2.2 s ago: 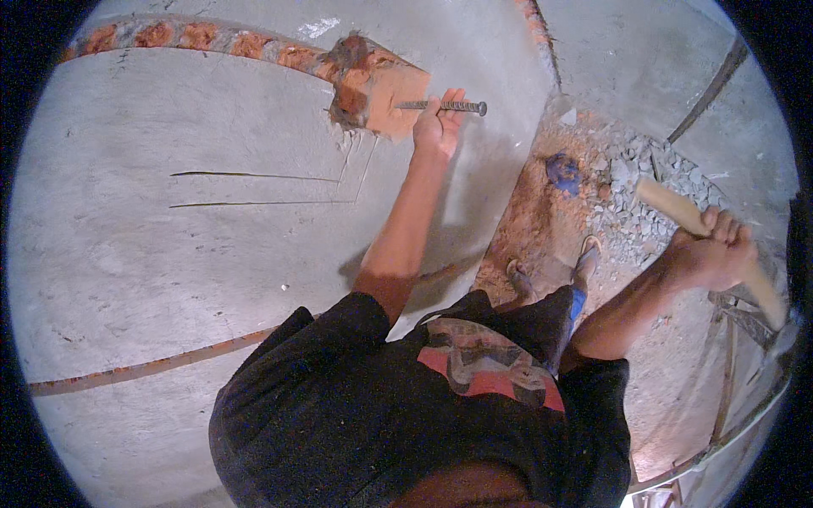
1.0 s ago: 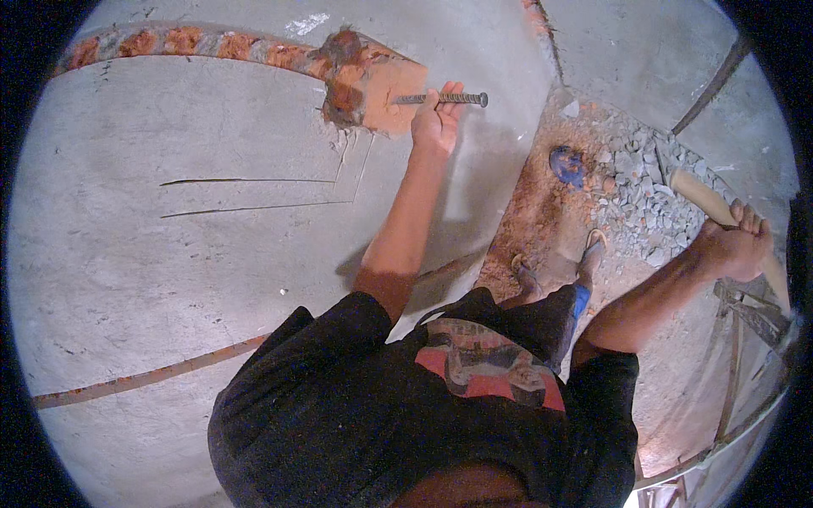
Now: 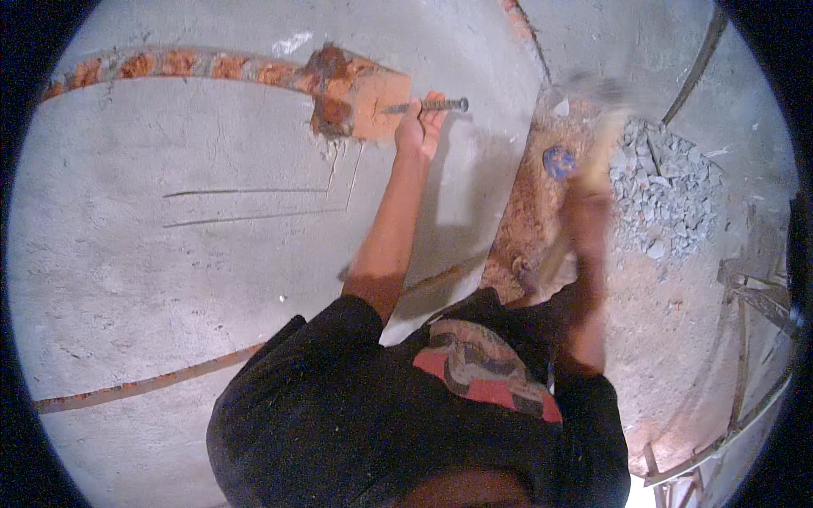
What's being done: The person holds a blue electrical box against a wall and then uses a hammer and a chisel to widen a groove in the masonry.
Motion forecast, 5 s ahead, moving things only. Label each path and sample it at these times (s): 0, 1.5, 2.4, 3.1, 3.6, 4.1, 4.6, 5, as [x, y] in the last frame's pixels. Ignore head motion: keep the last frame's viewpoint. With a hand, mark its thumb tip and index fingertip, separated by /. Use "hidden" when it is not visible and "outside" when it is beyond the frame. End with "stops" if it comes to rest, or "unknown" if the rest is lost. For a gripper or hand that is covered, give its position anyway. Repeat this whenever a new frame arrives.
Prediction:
ribbed steel chisel: [426, 107] [432, 106] [426, 109] [430, 106] [427, 137] [470, 118] [428, 126] [429, 125]
hammer with wooden handle: [592, 175] [659, 195] [579, 191] [560, 198] [623, 216] [643, 207] [632, 180] [716, 146]
left hand: [412, 106]/[424, 103] [419, 100]/[428, 97] [414, 109]/[423, 107] [411, 99]/[421, 99] [414, 125]/[423, 130] [465, 106]/[475, 110] [419, 117]/[430, 117] [416, 117]/[428, 115]
right hand: [580, 185]/[583, 184] [639, 170]/[639, 168] [576, 191]/[575, 195] [541, 203]/[546, 203] [610, 216]/[613, 214] [629, 210]/[633, 207] [617, 188]/[621, 180] [694, 117]/[703, 111]

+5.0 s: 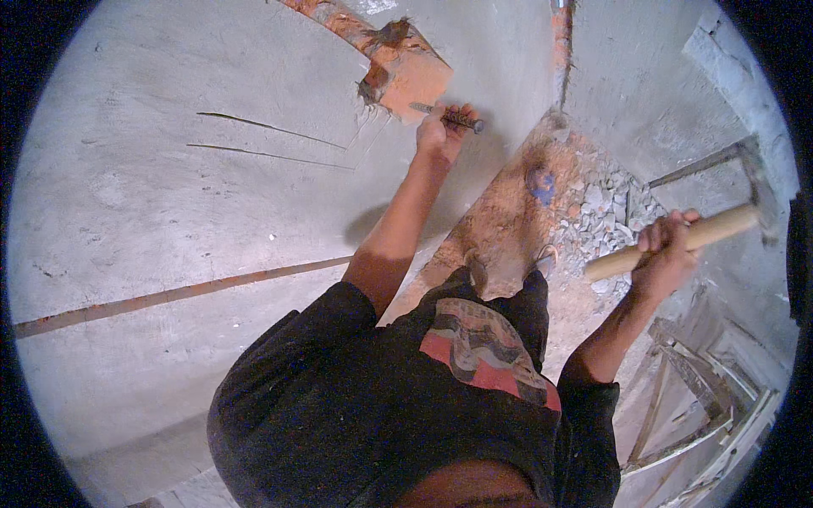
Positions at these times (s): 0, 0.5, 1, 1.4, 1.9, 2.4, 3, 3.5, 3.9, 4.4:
hammer with wooden handle: [680, 239] [642, 255] [629, 246] [504, 214] [517, 224] [667, 282] [669, 301] [639, 268] [486, 210] [478, 221]
right hand: [672, 212]/[681, 211] [624, 225]/[637, 226] [618, 224]/[621, 225] [500, 211]/[506, 205] [538, 216]/[541, 211] [681, 275]/[673, 270] [648, 266]/[645, 265] [631, 248]/[627, 244] [481, 223]/[485, 226] [493, 222]/[495, 226]

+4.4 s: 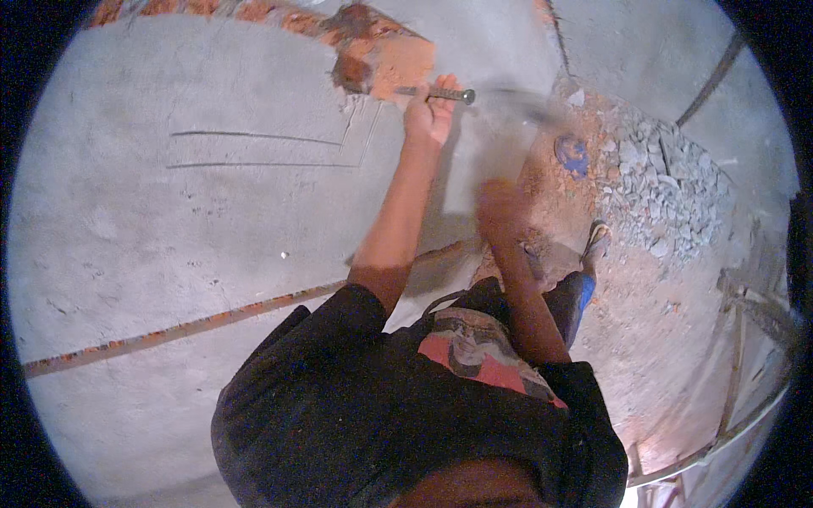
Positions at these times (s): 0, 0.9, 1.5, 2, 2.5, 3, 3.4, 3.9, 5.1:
ribbed steel chisel: [434, 93] [437, 97] [436, 105] [435, 107] [472, 85] [499, 89] [450, 97] [462, 83] [479, 52]
hammer with wooden handle: [506, 190] [580, 195] [535, 207] [612, 272] [652, 292] [678, 260] [671, 241] [666, 211] [661, 128]
left hand: [418, 89]/[431, 87] [421, 90]/[432, 90] [428, 92]/[438, 96] [433, 96]/[445, 102] [468, 73]/[477, 81] [492, 73]/[500, 82] [445, 82]/[457, 86] [453, 71]/[463, 75] [461, 44]/[473, 43]
right hand: [522, 188]/[526, 192] [562, 191]/[566, 193] [518, 211]/[525, 205] [603, 270]/[605, 275] [639, 297]/[643, 306] [666, 273]/[674, 275] [663, 255]/[668, 259] [655, 219]/[662, 212] [638, 100]/[643, 108]

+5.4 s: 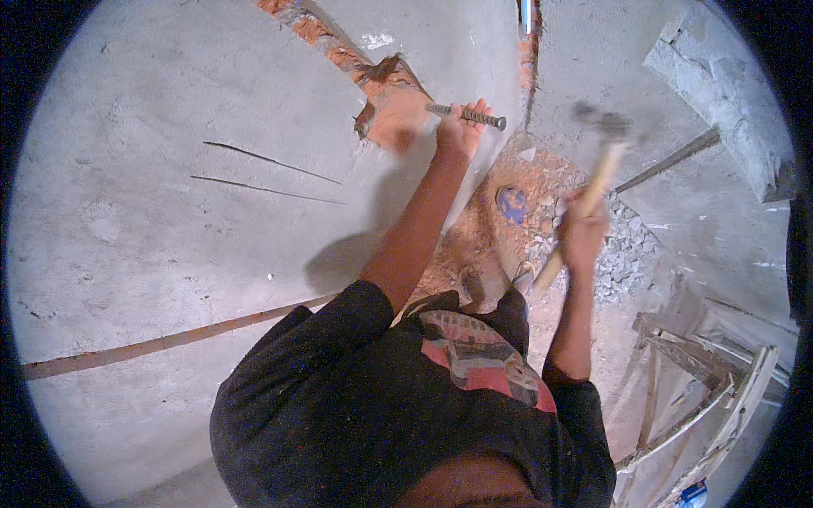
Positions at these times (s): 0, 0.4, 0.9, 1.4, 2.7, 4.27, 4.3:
hammer with wooden handle: [588, 201] [537, 201] [684, 223] [649, 198] [604, 195] [496, 195] [495, 201]
right hand: [574, 200]/[576, 200] [551, 189]/[556, 188] [669, 191]/[664, 195] [640, 183]/[642, 183] [600, 179]/[599, 180] [527, 192]/[530, 193] [507, 197]/[509, 196]

